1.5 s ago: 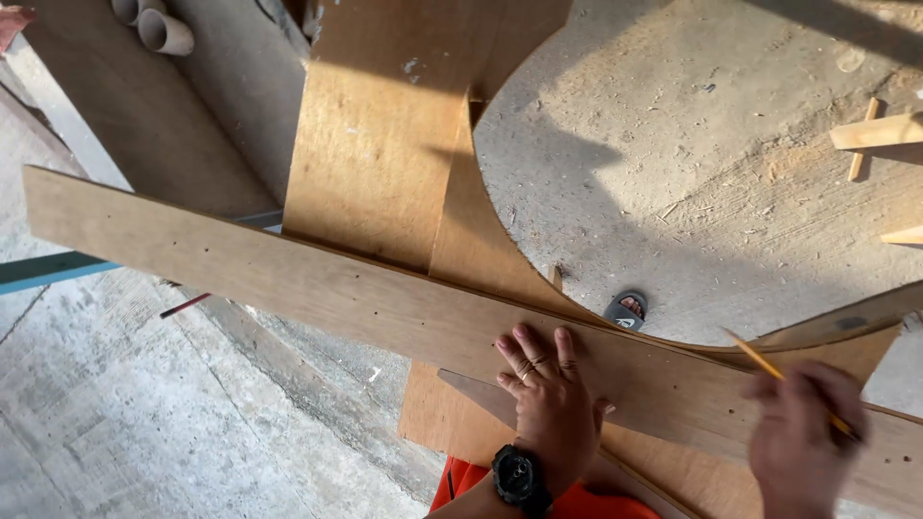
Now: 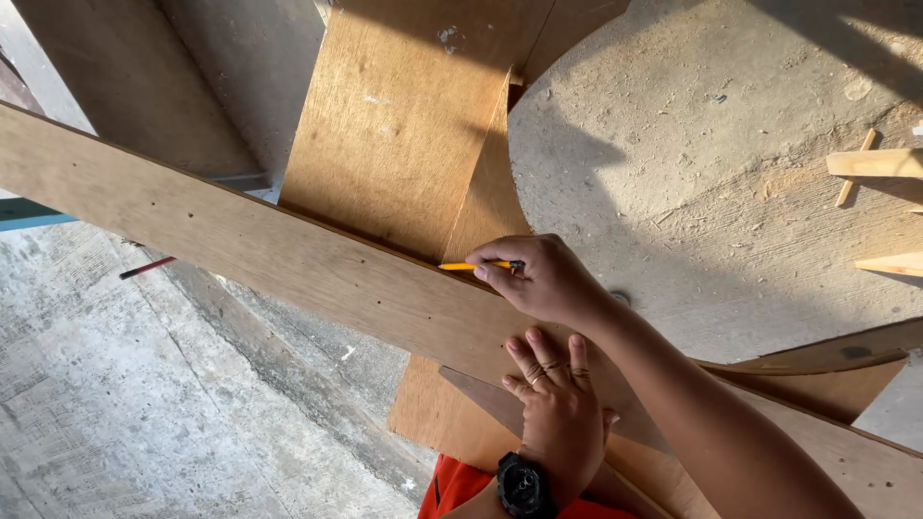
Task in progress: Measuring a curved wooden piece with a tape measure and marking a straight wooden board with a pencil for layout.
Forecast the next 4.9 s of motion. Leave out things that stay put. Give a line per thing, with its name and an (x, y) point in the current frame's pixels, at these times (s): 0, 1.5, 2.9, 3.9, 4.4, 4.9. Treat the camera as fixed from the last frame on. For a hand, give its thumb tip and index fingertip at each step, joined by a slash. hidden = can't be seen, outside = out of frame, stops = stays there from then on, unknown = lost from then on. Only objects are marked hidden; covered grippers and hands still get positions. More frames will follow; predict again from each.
long straight wooden board: (519, 340) (530, 360) stops
yellow pencil: (480, 265) (904, 423) (864, 517) outside outside outside
left hand: (614, 413)/(576, 336) (597, 415)/(550, 339) (522, 358)/(506, 298) (368, 333)/(361, 340) (376, 331)/(388, 349) (373, 331)/(387, 351)
right hand: (478, 270)/(469, 263) (897, 427)/(922, 455) (848, 484)/(812, 505) (818, 491)/(816, 505) (822, 492)/(816, 510) (822, 493)/(813, 515)

